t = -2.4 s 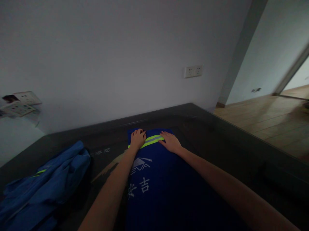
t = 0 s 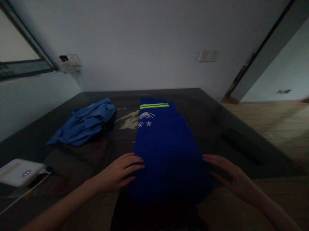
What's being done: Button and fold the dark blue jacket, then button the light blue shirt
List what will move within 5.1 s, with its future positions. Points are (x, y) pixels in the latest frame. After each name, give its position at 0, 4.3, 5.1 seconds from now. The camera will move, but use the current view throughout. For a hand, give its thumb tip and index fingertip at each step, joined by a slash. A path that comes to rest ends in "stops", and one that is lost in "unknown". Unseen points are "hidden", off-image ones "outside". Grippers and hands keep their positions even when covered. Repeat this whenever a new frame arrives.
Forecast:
dark blue jacket: (164, 144) (160, 140) (159, 139)
left hand: (133, 176)/(145, 168) (138, 117)/(138, 115) (137, 115)/(136, 115)
right hand: (211, 172)/(202, 159) (172, 115)/(172, 119) (171, 112)/(172, 115)

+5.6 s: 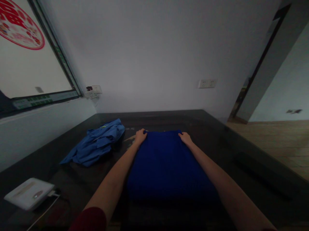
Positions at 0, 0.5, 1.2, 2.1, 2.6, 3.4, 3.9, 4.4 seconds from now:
left hand: (146, 133)/(145, 133) (145, 134)/(146, 132) (152, 143)/(149, 137) (152, 143)/(149, 137) (150, 143)/(148, 136) (135, 185)/(138, 174) (135, 184)/(138, 173) (139, 188)/(144, 177)
right hand: (179, 133)/(179, 137) (179, 134)/(179, 137) (179, 133)/(179, 135) (180, 128)/(177, 125) (144, 135)/(143, 137) (141, 140)/(143, 133) stops

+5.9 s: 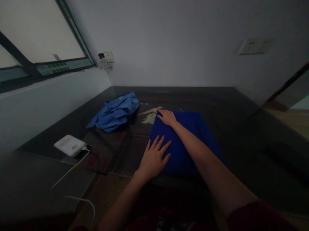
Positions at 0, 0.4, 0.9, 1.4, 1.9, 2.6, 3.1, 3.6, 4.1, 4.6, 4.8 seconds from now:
right hand: (158, 115)/(158, 110) (158, 113)/(158, 109) (170, 158)/(167, 143) (186, 177)/(182, 154) (210, 163)/(207, 148) (239, 179)/(241, 182) (229, 183)/(240, 190) (246, 168)/(240, 166) (199, 154)/(203, 142) (188, 129)/(193, 118) (183, 124)/(189, 117)

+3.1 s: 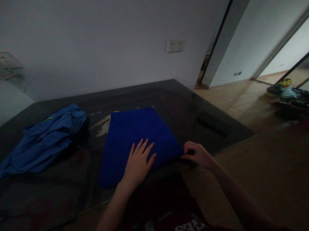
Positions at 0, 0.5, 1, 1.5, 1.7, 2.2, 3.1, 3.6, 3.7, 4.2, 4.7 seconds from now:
left hand: (155, 154)/(154, 143) (155, 154)/(154, 143) (155, 155)/(153, 142) (155, 155)/(153, 142) (155, 155)/(153, 142) (154, 155)/(155, 144) (128, 154)/(125, 141) (126, 144)/(121, 133) (127, 135)/(120, 126) (125, 125)/(119, 120) (124, 125)/(118, 119)
right hand: (179, 156)/(187, 157) (183, 140)/(181, 139) (157, 144)/(159, 132) (141, 126)/(144, 114) (139, 122)/(144, 114) (143, 119)/(148, 112) (140, 114)/(145, 108) (140, 115)/(145, 108) (140, 115)/(145, 108) (140, 114)/(145, 108) (143, 111)/(145, 107)

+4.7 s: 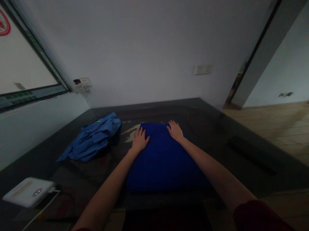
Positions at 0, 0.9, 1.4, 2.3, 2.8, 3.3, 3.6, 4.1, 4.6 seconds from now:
dark blue jacket: (164, 154) (166, 154) (166, 154) (163, 154) (162, 156) (162, 157) (163, 157) (186, 138) (202, 129)
left hand: (149, 136)/(145, 130) (151, 130)/(148, 126) (151, 130)/(145, 125) (138, 130)/(137, 126) (143, 136)/(143, 133) (141, 138)/(139, 131) (143, 138)/(141, 129) (162, 129)/(162, 125) (178, 120)/(179, 118)
right hand: (167, 126)/(169, 123) (169, 129)/(171, 125) (169, 130)/(171, 125) (189, 128)/(186, 125) (209, 163)/(202, 154) (194, 161)/(190, 150) (196, 159)/(192, 142) (215, 135)/(210, 126) (232, 125)/(227, 118)

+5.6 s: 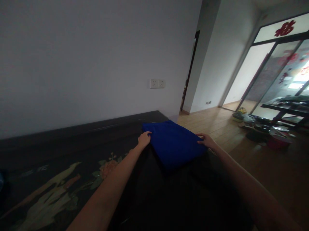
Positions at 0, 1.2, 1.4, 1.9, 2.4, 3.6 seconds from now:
dark blue jacket: (174, 142) (173, 140) (173, 139) (174, 140) (174, 143) (161, 154)
light blue shirt: (1, 183) (1, 183) (1, 183) (1, 183) (1, 183) outside
left hand: (149, 136)/(151, 133) (179, 166)/(177, 152) (178, 166)/(177, 151) (183, 175)/(178, 155) (170, 164)/(172, 156) unknown
right hand: (197, 142)/(195, 135) (186, 142)/(185, 136) (187, 141)/(186, 134) (182, 147)/(180, 141) (174, 147)/(171, 141) outside

